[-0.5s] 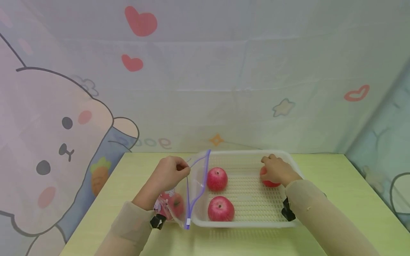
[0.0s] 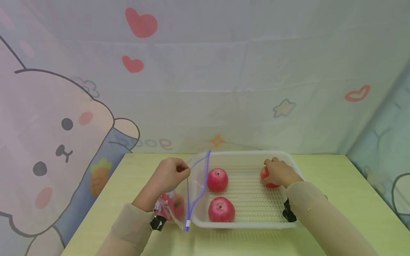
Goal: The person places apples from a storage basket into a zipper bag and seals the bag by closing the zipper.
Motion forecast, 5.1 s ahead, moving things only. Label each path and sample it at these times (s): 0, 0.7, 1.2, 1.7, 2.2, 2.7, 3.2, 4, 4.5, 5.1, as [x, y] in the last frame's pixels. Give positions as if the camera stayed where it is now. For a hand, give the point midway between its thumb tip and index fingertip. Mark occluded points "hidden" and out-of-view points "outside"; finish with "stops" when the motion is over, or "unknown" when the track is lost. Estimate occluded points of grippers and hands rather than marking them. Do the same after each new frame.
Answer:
red apple with yellow patch: [271, 177] [271, 177] [270, 178] [270, 178] [269, 180] [269, 181] [265, 180] [261, 180] [259, 180] [255, 180]
right hand: [259, 169] [262, 172] [263, 172] [263, 173] [263, 176] [262, 177] [257, 176] [253, 176] [251, 178] [247, 176]

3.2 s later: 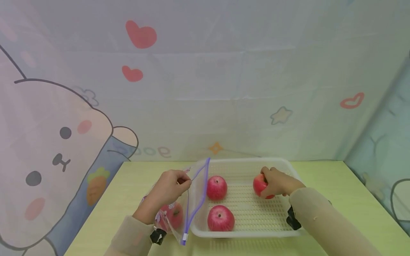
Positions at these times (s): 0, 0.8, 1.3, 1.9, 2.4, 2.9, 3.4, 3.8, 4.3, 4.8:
red apple with yellow patch: [264, 186] [260, 186] [258, 186] [254, 186] [251, 187] [248, 186] [244, 187] [241, 187] [235, 189] [228, 190]
left hand: [191, 179] [190, 179] [190, 179] [189, 179] [189, 179] [188, 175] stops
right hand: [256, 183] [252, 182] [250, 184] [246, 183] [244, 183] [242, 183] [239, 182] [235, 184] [229, 185] [224, 188]

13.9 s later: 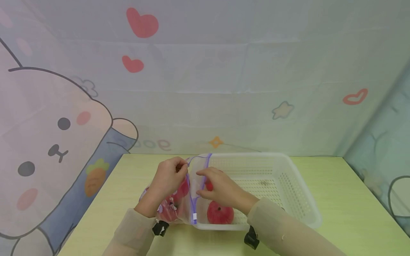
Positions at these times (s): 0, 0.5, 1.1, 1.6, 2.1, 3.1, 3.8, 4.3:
left hand: [188, 164] [188, 164] [188, 166] [187, 168] [187, 170] [189, 171] stops
right hand: [196, 179] [199, 180] [202, 183] [205, 190] [210, 196] [214, 199] stops

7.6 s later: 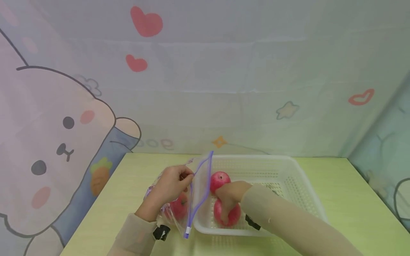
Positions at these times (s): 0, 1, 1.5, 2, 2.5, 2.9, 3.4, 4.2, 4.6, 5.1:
pinkish-red apple: [227, 213] [228, 205] [226, 200] [224, 197] [221, 191] [220, 188] [212, 187] [203, 187] [200, 187] [199, 187]
left hand: [193, 174] [191, 170] [187, 167] [187, 167] [189, 167] stops
right hand: [221, 208] [220, 199] [219, 197] [216, 192] [215, 188] [213, 185] [207, 184] [200, 183] stops

